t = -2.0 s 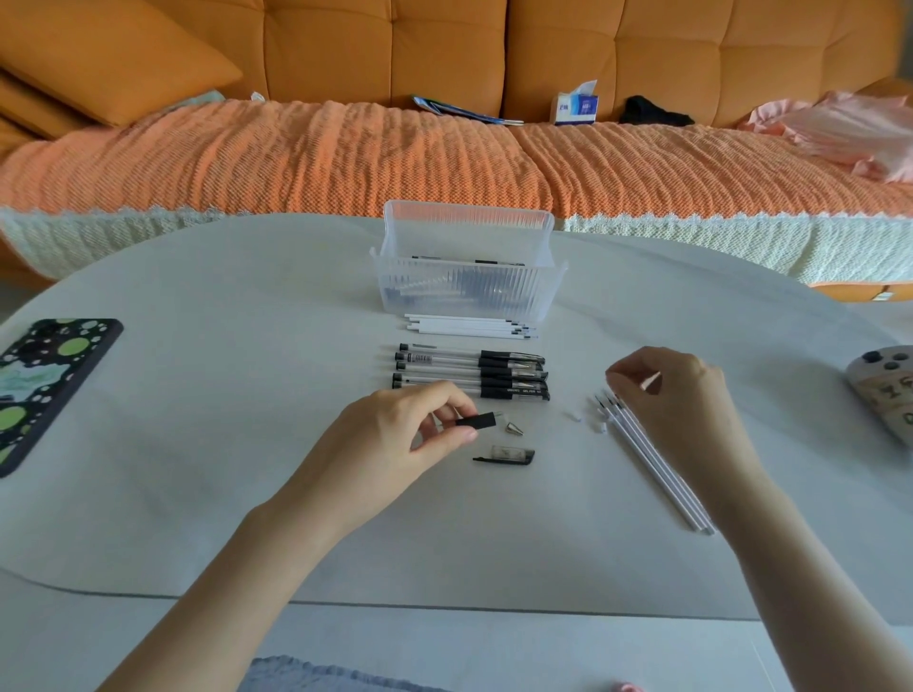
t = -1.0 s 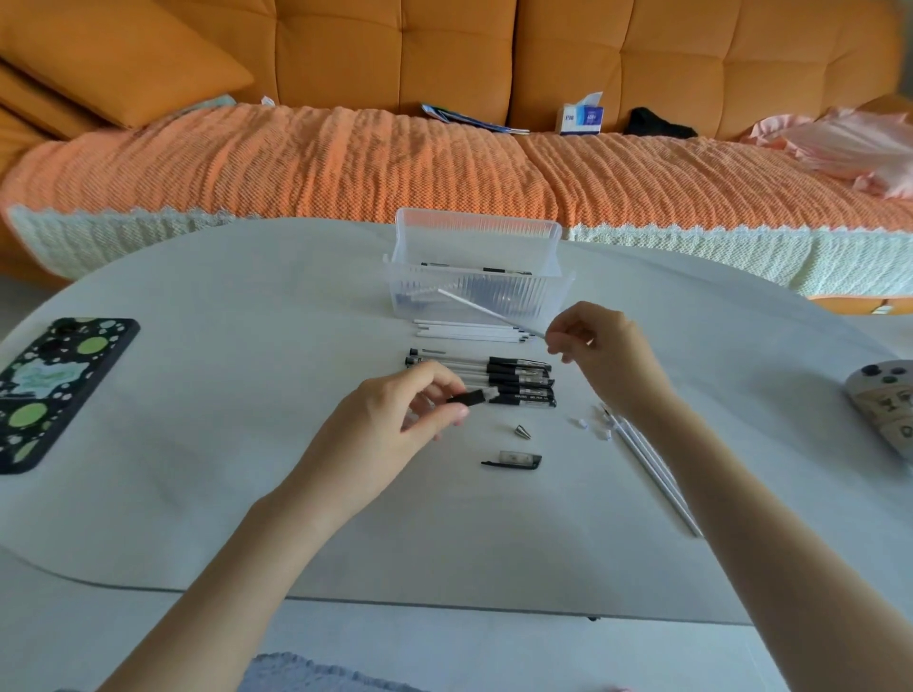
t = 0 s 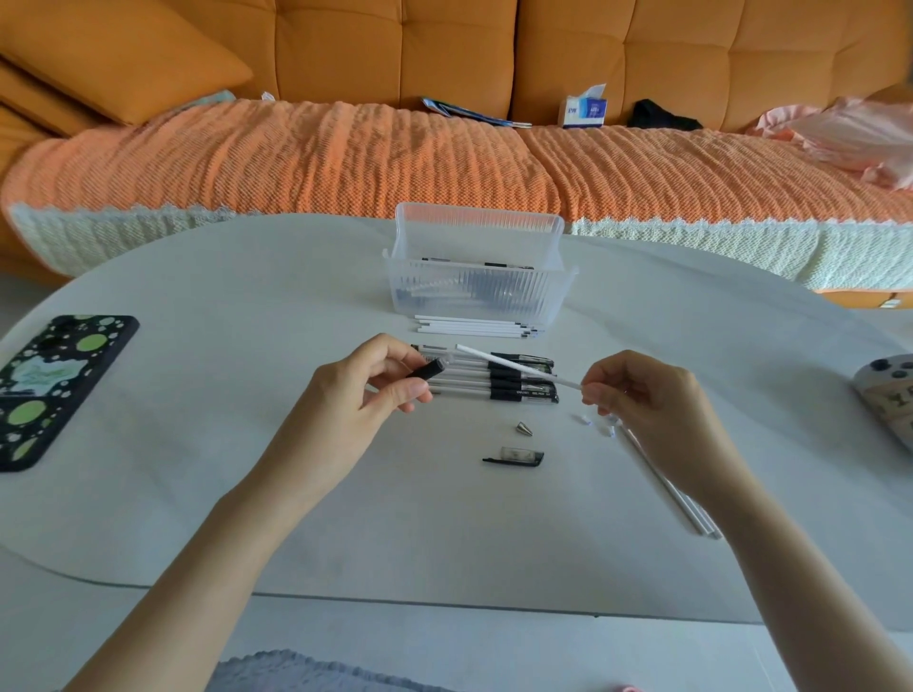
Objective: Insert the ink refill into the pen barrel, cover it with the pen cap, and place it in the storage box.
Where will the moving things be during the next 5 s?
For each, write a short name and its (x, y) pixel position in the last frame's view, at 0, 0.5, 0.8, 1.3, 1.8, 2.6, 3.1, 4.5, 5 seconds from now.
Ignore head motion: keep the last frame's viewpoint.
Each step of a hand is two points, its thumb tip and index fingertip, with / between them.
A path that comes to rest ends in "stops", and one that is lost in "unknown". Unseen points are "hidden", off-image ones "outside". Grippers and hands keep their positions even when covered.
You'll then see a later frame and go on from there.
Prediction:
clear pen barrel with black grip: (419, 374) (415, 378) (405, 386) (442, 418) (450, 421) (443, 436) hidden (433, 430) (431, 429)
white ink refill: (521, 367) (519, 379) (515, 390) (496, 417) hidden hidden hidden hidden hidden
left hand: (426, 381)/(427, 372) (423, 386)/(424, 376) (418, 401)/(418, 387) (470, 431)/(464, 402) (473, 433)/(500, 405) (502, 427)/(494, 438) (467, 424)/(464, 440) (477, 433)/(481, 425) (476, 432)/(480, 424)
right hand: (586, 391)/(585, 394) (588, 398)/(584, 400) (586, 402)/(584, 402) (510, 417)/(498, 404) (523, 404)/(517, 413) (514, 422)/(509, 429) (543, 407)/(536, 412) (517, 428)/(523, 427) (512, 420)/(517, 425)

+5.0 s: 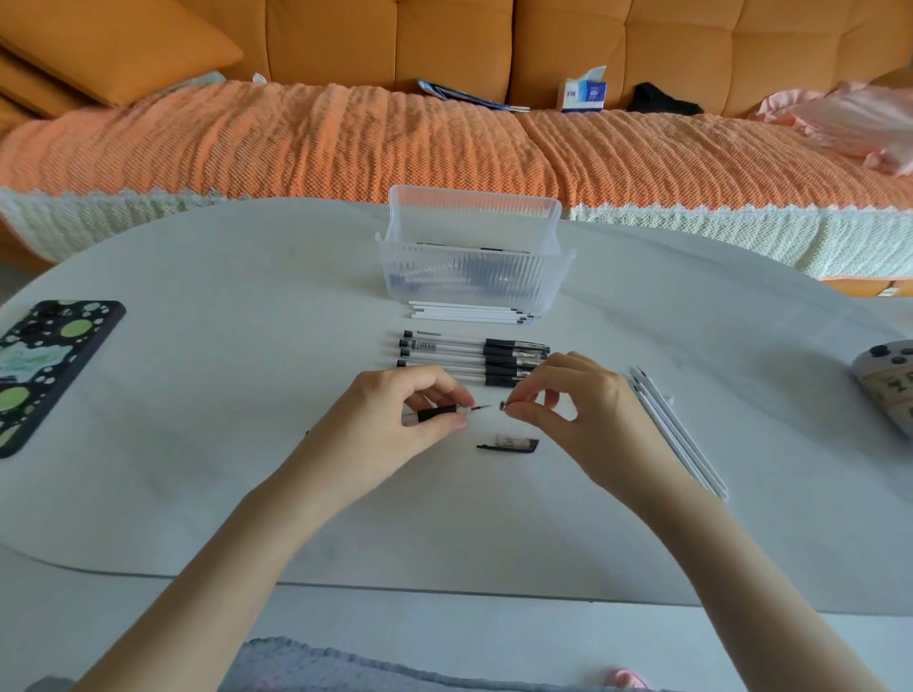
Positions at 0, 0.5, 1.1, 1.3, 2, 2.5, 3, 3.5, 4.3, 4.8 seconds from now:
clear pen barrel with black grip: (424, 415) (425, 421) (430, 416) (430, 419) (438, 407) (469, 407) (472, 408) (423, 407) stops
silver metal pen tip cone: (505, 405) (493, 413) (482, 411) (484, 415) (493, 403) (493, 404) (496, 405) (495, 403) hidden hidden
clear pen cap with black clip: (511, 444) (511, 444) (511, 444) (511, 444) (511, 444) (511, 444) (511, 444) (511, 444) (514, 406) (512, 408)
left hand: (470, 418)/(474, 410) (472, 428)/(479, 419) (484, 424)/(478, 386) (487, 428)/(481, 388) (489, 412)/(483, 390) (485, 393)/(475, 406) (469, 402)/(468, 419) (466, 409)/(465, 404) (466, 413)/(464, 404) (471, 419)/(472, 409)
right hand: (507, 406)/(512, 411) (498, 412)/(499, 414) (484, 413)/(480, 397) (484, 416)/(484, 416) (496, 398)/(494, 414) (498, 397)/(495, 414) (499, 399)/(497, 414) (494, 412)/(497, 400) (523, 412)/(526, 402) (505, 418)/(509, 407)

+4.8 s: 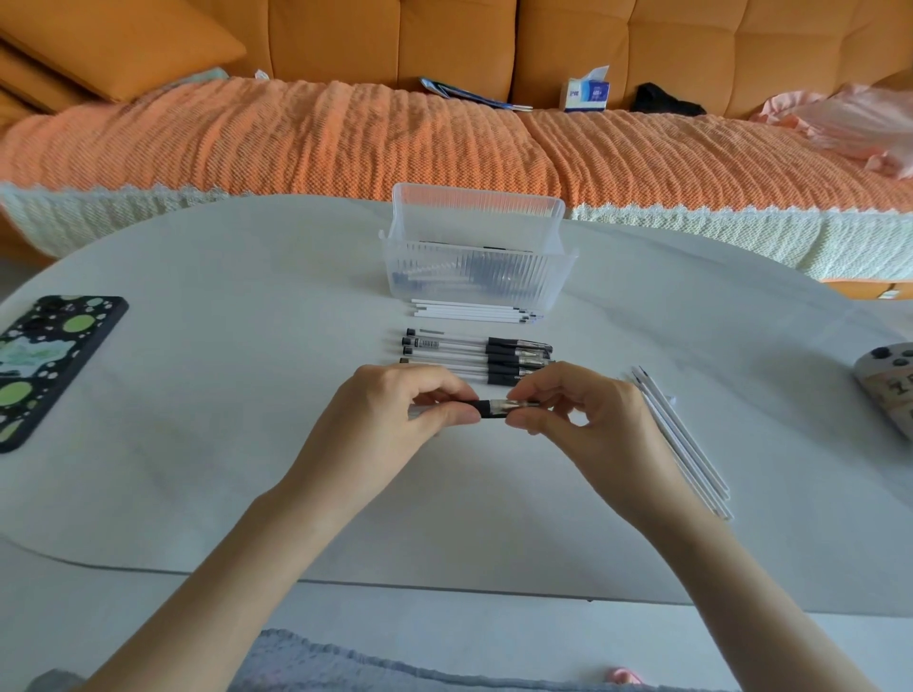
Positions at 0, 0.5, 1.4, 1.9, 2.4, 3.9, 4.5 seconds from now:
clear pen barrel with black grip: (428, 410) (433, 380) (483, 246) (462, 242) stops
clear pen cap with black clip: (516, 407) (503, 375) (522, 249) stops
clear pen barrel with black grip: (471, 380) (471, 380) (471, 380) (487, 378) (480, 393) (450, 394) (496, 395)
clear pen cap with black clip: hidden hidden hidden (537, 383) (530, 396) (530, 424) (531, 428)
left hand: (475, 417)/(476, 408) (455, 391)/(467, 371) (491, 233)/(494, 236) (490, 391)/(503, 381) (508, 400)/(505, 392) (482, 403)/(476, 389) (500, 401)/(500, 399)
right hand: (509, 416)/(512, 406) (518, 399)/(520, 372) (537, 389)/(526, 383) (540, 406)/(532, 383) (521, 397)/(524, 399) (521, 428)/(520, 402) (523, 401)/(520, 401)

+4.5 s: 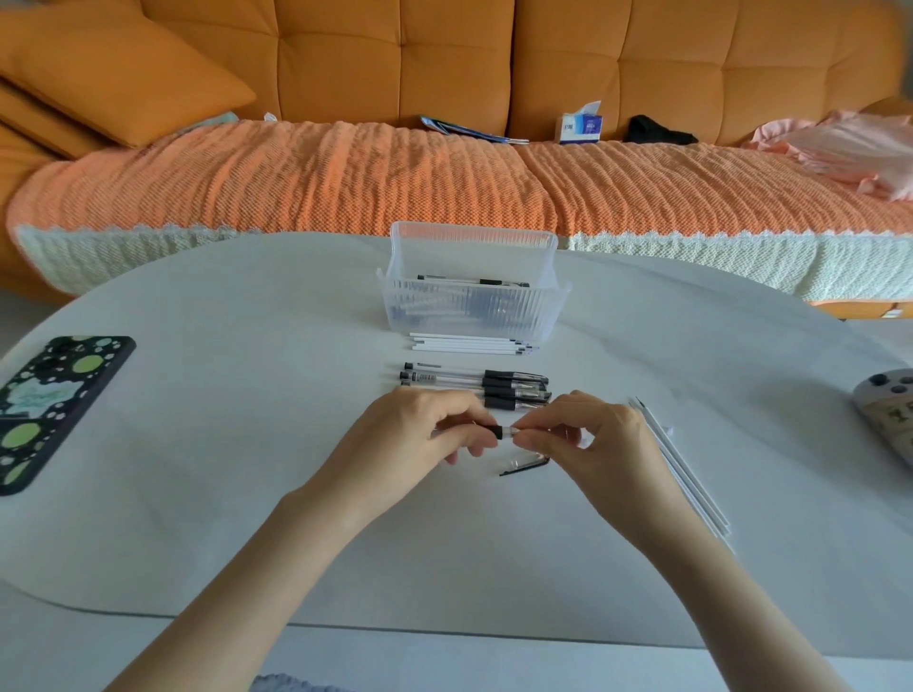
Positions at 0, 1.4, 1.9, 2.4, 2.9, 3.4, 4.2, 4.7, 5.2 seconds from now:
clear pen barrel with black grip: (488, 432) (450, 425) (449, 427) (461, 418) (466, 417) (478, 422) (476, 429) (473, 427) (464, 420)
silver metal pen tip cone: (514, 432) (518, 422) (516, 423) (527, 418) (517, 435) stops
white ink refill: hidden hidden hidden (498, 414) (506, 407) (540, 390) (647, 480) (641, 477) hidden
left hand: (494, 437)/(494, 435) (489, 447)/(479, 410) (487, 449)/(472, 419) (454, 419)/(449, 424) (463, 422)/(456, 419) (480, 429)/(476, 427) (476, 434)/(468, 432) (472, 432)/(464, 431) (465, 427)/(457, 424)
right hand: (516, 437)/(513, 437) (520, 429)/(518, 422) (521, 427)/(519, 421) (530, 422)/(529, 421) (514, 419)/(512, 413) (579, 372)/(568, 376) (608, 414)/(607, 421) (604, 396)/(596, 402) (516, 345)/(507, 342)

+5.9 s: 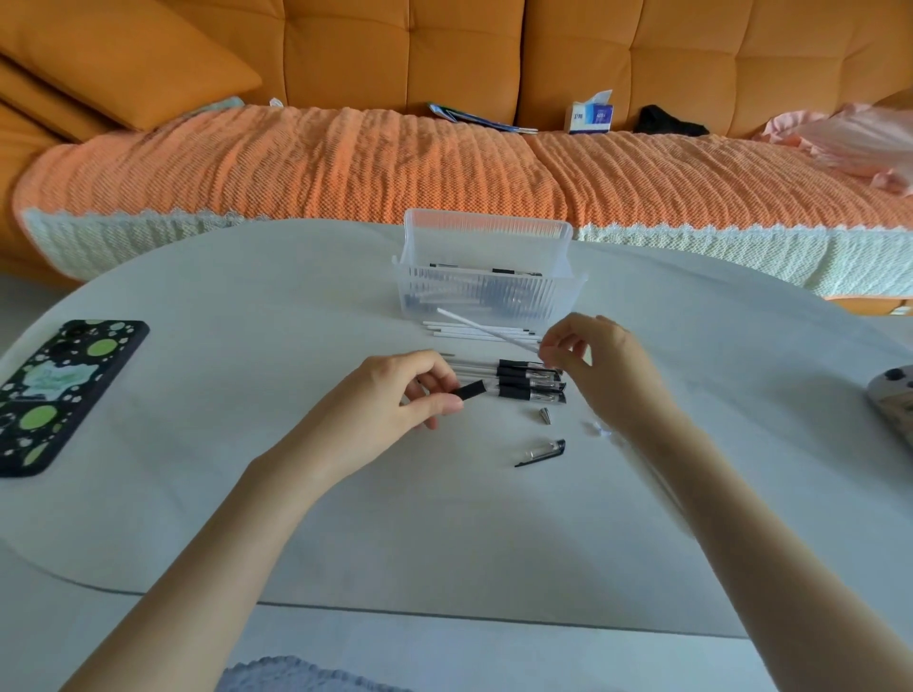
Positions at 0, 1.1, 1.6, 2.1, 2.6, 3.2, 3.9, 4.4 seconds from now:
clear pen barrel with black grip: (462, 394) (420, 379) (415, 377) (456, 409) (456, 406) (453, 415) (433, 408) (445, 417)
white ink refill: (492, 332) (515, 384) (512, 391) (505, 410) hidden hidden hidden hidden
left hand: (459, 403)/(454, 397) (424, 388)/(422, 376) (420, 389)/(418, 376) (469, 418)/(470, 403) (471, 414)/(489, 400) (512, 417)/(503, 411) (481, 405)/(476, 415) (495, 416)/(490, 420)
right hand: (546, 349)/(542, 352) (573, 398)/(568, 399) (570, 401)/(563, 401) (516, 416)/(512, 407) (525, 404)/(522, 412) (520, 407)/(518, 426) (589, 420)/(587, 424) (602, 415)/(592, 423)

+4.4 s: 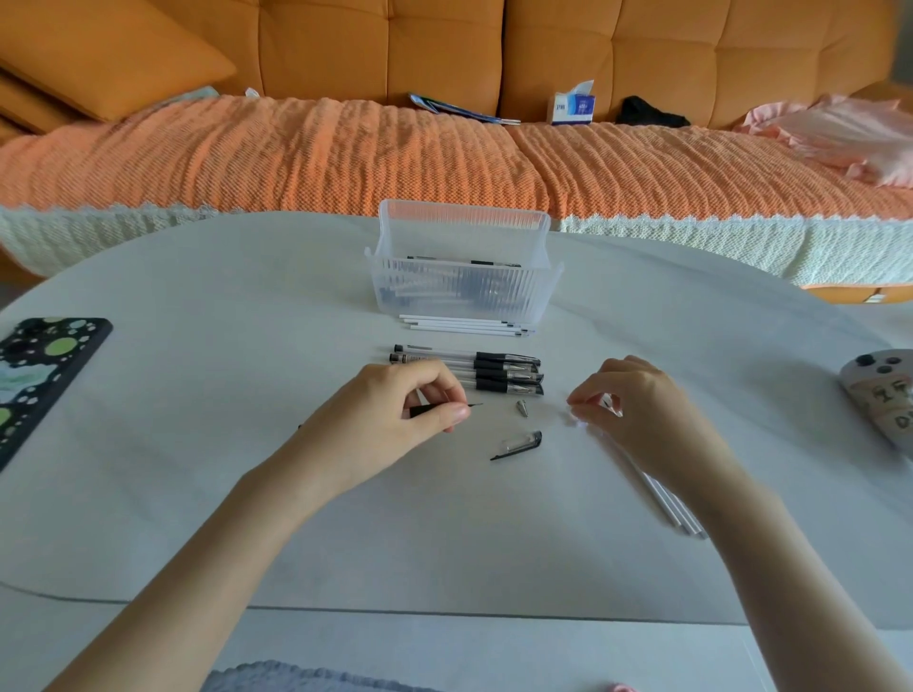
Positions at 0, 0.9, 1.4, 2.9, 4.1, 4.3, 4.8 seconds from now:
clear pen barrel with black grip: (417, 411) (412, 407) (417, 404) (426, 405) (417, 401) (443, 399) (457, 394)
silver metal pen tip cone: (522, 408) (514, 412) (491, 402) (482, 402) (487, 392) stops
left hand: (468, 409)/(462, 414) (456, 410)/(459, 403) (461, 413)/(459, 404) (470, 419)/(463, 398) (477, 393)/(471, 374) (460, 409)/(456, 399) (457, 401)/(457, 398)
right hand: (578, 406)/(569, 414) (511, 404)/(515, 405) (491, 407)/(489, 401) (478, 399)/(483, 386) (493, 383)/(488, 401) (494, 385)/(490, 402) (491, 388)/(495, 405)

